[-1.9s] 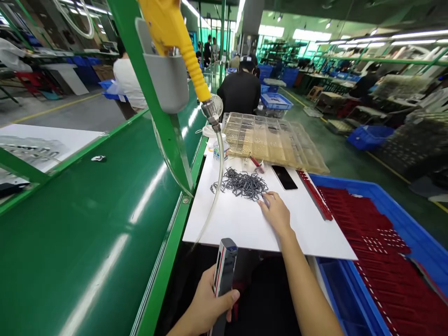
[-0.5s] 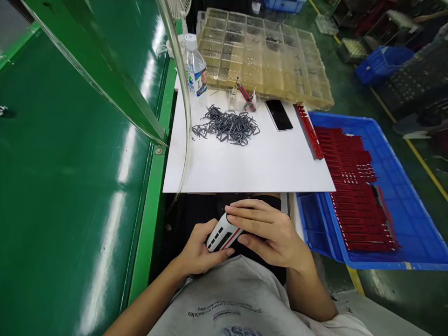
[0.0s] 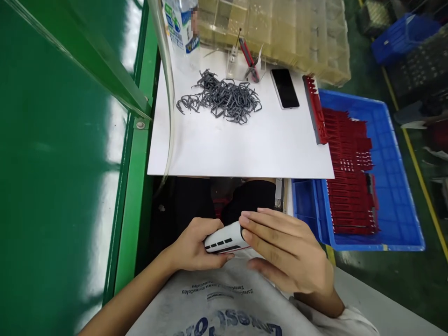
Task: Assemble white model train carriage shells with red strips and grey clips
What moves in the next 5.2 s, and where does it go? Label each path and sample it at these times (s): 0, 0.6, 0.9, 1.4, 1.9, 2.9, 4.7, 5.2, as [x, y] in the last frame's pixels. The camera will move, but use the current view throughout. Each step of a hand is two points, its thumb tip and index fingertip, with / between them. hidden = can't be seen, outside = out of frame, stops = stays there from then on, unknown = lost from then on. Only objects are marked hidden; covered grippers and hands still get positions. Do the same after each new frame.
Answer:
white model train carriage shell: [224, 240] [232, 242] [233, 245] [237, 243] [236, 239] [227, 231] [254, 242] [173, 252]
small grey U-shaped clip: hidden [253, 236] [254, 238] [258, 238] [256, 223] [253, 202] hidden hidden
left hand: [231, 255]/[223, 246] [237, 255]/[230, 249] [237, 255]/[232, 250] [239, 256]/[232, 252] [238, 251]/[229, 248] [243, 241]/[234, 230] unknown
right hand: [246, 265]/[237, 232] [257, 298]/[254, 233] [258, 296]/[254, 240] [260, 288]/[258, 239] [249, 246]/[254, 224] [240, 224]/[237, 196] [295, 210]/[280, 175] [223, 232]/[206, 191]

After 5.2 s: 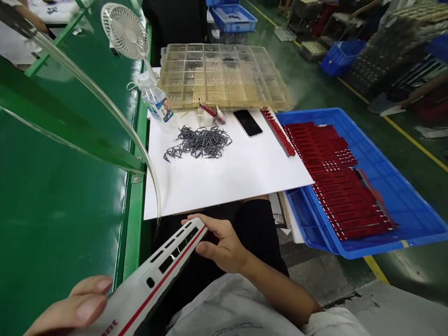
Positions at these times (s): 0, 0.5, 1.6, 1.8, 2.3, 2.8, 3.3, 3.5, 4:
white model train carriage shell: [150, 283] [73, 282] [176, 253] [178, 256] [194, 245] [208, 248] [213, 253] [216, 259] [222, 254]
small grey U-shaped clip: hidden [229, 144] [233, 163] [233, 169] [210, 217] [221, 227] [228, 236] [231, 246] [238, 239]
right hand: [192, 257]/[182, 224] [224, 152]/[224, 147] [232, 165]/[225, 160] [231, 171]/[229, 168] [204, 222]/[202, 213] [226, 230]/[214, 216] [225, 247]/[218, 225] [231, 259]/[219, 233] [242, 254]/[234, 223]

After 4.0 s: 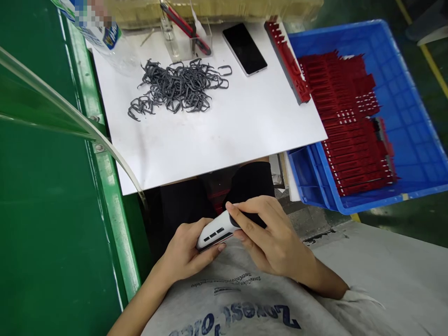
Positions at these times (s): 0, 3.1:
long red plastic strip: [288, 61] [275, 121]
right hand: [239, 232]/[225, 203] [235, 162]/[248, 143]

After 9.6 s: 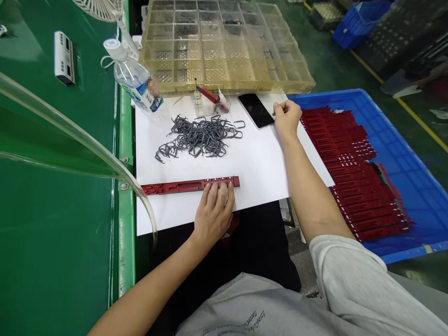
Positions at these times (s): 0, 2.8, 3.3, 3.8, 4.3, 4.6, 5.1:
white model train carriage shell: [64, 57] [50, 279] outside [194, 295] [192, 286] [187, 283] [189, 283]
long red plastic strip: [190, 186] [214, 191] stops
yellow air blow gun: hidden hidden hidden [297, 295] [265, 291] [266, 290] [262, 321]
left hand: [227, 206]/[232, 186] [77, 295]/[81, 276] outside [184, 307]/[202, 297] [181, 287]/[194, 292] [177, 282]/[189, 288] [181, 278]/[189, 292]

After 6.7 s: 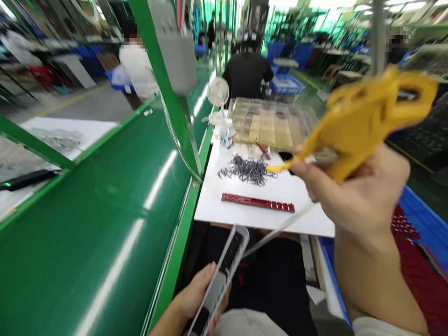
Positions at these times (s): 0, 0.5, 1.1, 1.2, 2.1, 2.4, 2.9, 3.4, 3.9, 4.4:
white model train carriage shell: [218, 285] [233, 283] [272, 266] [275, 263] [264, 199] [263, 199] [262, 198] [273, 224] [264, 260] [265, 266]
yellow air blow gun: [361, 117] [177, 13] hidden hidden hidden hidden hidden hidden hidden hidden
left hand: [214, 260]/[223, 296] [228, 273]/[237, 285] [244, 281]/[244, 267] [239, 274]/[237, 258] [235, 197]/[245, 185] [233, 199]/[240, 190] [235, 204]/[239, 189] [236, 226]/[249, 213] [213, 253]/[225, 233] [213, 264]/[226, 243]
right hand: [289, 157]/[306, 153] [167, 48]/[185, 29] [308, 266]/[304, 248] [323, 266]/[317, 246] [295, 207]/[288, 196] [293, 204]/[287, 195] [293, 205]/[286, 194] [329, 219]/[311, 211] [332, 307]/[310, 262] [321, 296]/[306, 263]

